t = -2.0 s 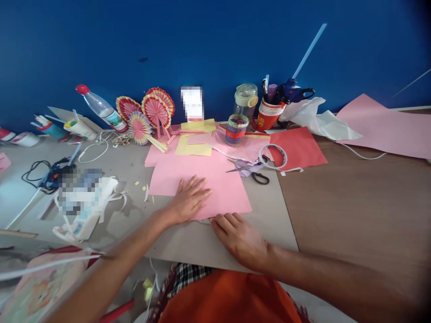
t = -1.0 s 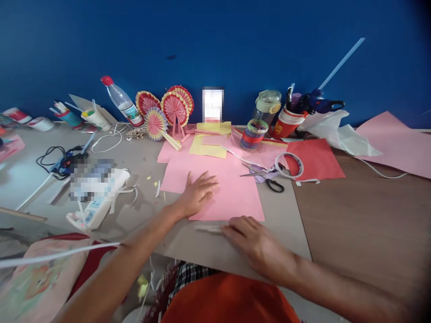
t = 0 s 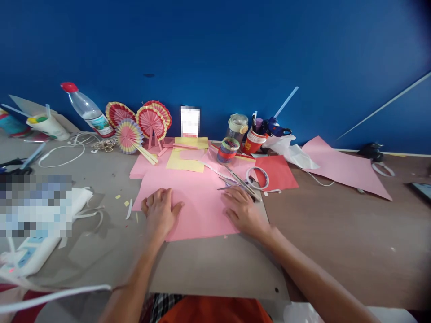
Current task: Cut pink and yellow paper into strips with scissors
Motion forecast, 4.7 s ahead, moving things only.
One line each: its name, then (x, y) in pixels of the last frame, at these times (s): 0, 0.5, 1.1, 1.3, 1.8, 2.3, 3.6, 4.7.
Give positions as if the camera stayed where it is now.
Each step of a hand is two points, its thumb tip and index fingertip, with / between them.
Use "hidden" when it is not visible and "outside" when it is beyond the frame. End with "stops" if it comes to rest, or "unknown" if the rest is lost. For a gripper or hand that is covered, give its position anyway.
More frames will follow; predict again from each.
pink paper sheet: (201, 214) (198, 215) (204, 202) (210, 174) (209, 215) (208, 216) (207, 209) (197, 211)
left hand: (179, 201)/(173, 191) (174, 203)/(177, 194) (174, 198)/(170, 187) (171, 196)/(169, 191) (178, 199)/(179, 193) (187, 207)/(192, 198) (199, 218)/(204, 219) (184, 172)/(189, 171)
right hand: (227, 206)/(221, 198) (225, 212)/(219, 199) (241, 193)/(245, 169) (262, 175)/(261, 161) (213, 249)/(206, 244) (225, 252)/(217, 252) (226, 213)/(217, 203) (207, 213)/(199, 202)

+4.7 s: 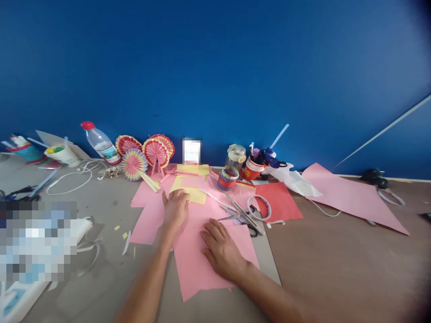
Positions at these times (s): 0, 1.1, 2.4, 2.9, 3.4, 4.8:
square yellow paper sheet: (189, 190) (210, 240) (221, 240) hidden hidden (200, 192)
left hand: (186, 201)/(191, 199) (203, 275)/(211, 274) (203, 223)/(201, 213) (190, 218)/(191, 213) (189, 219)/(191, 213) (193, 224)/(197, 223)
right hand: (208, 248)/(200, 235) (221, 229)/(213, 221) (232, 213)/(232, 204) unknown

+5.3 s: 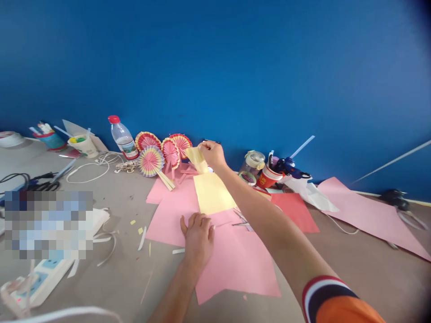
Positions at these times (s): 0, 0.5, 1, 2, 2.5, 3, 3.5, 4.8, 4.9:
creased yellow paper rectangle: (197, 159) (237, 187) (251, 255) (249, 262) (237, 271) outside (258, 320) (251, 313) (251, 313)
white tape roll: (276, 216) (276, 216) (276, 216) (276, 216) (276, 216) (274, 214) (279, 210) (247, 225) (256, 220)
left hand: (209, 226)/(214, 226) (209, 219)/(212, 216) (226, 240)/(224, 228) (204, 267)/(217, 266) (229, 269)/(220, 241) (246, 294)/(259, 315) (245, 279)/(257, 278) (214, 212)/(216, 209) (209, 210)/(210, 207)
right hand: (202, 147)/(198, 149) (239, 197)/(231, 199) (265, 258)/(260, 239) (263, 251)/(254, 247) (257, 299)/(246, 272) (274, 224)/(267, 219) (281, 220)/(275, 218) (254, 238)/(251, 242) (259, 234)/(256, 237)

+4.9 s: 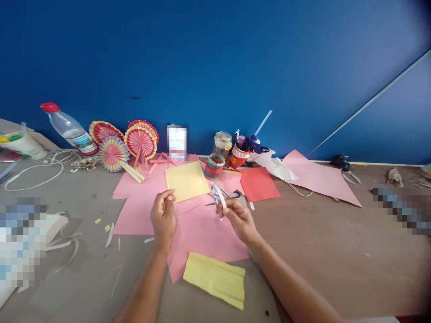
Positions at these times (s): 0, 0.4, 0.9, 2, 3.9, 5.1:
white tape roll: (220, 198) (210, 218) (224, 194) (218, 199) (223, 199) (224, 209)
left hand: (174, 196)/(176, 193) (202, 207)/(204, 209) (211, 217)/(214, 203) (211, 214)/(213, 210) (187, 202)/(186, 205) (182, 200)/(183, 202)
right hand: (222, 210)/(220, 213) (213, 223)/(212, 228) (237, 193)/(235, 195) (225, 207)/(221, 202) (222, 211)/(219, 212) (237, 218)/(229, 224)

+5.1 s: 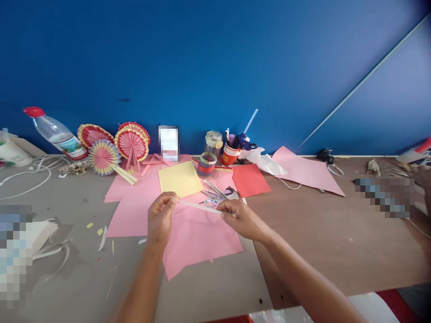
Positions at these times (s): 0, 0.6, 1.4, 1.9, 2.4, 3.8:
white tape roll: (217, 205) (215, 205) (216, 194) stops
left hand: (175, 199)/(176, 201) (176, 198)/(177, 200) (184, 203)/(185, 201) (184, 200)/(185, 200) (183, 200)/(184, 201) (185, 202)/(186, 203)

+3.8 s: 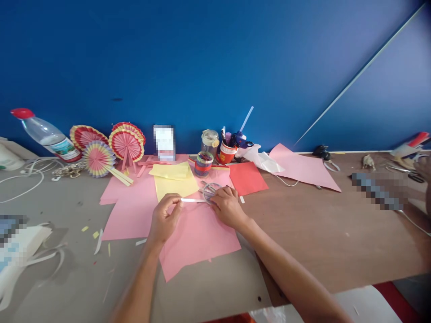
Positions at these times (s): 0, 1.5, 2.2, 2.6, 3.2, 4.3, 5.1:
white tape roll: (214, 193) (222, 193) (225, 192) (257, 182) (238, 181) stops
white tape strip: hidden (196, 201) (194, 200) (144, 204) (175, 205) hidden (175, 212)
left hand: (181, 202)/(183, 204) (167, 200)/(169, 202) (162, 198)/(164, 201) (136, 197)/(140, 203) (150, 199)/(164, 200) unknown
right hand: (213, 203)/(211, 203) (230, 202)/(225, 203) (231, 202)/(229, 202) (260, 185)/(261, 187) (219, 199)/(210, 192) (214, 208)/(207, 207) (205, 214)/(205, 215)

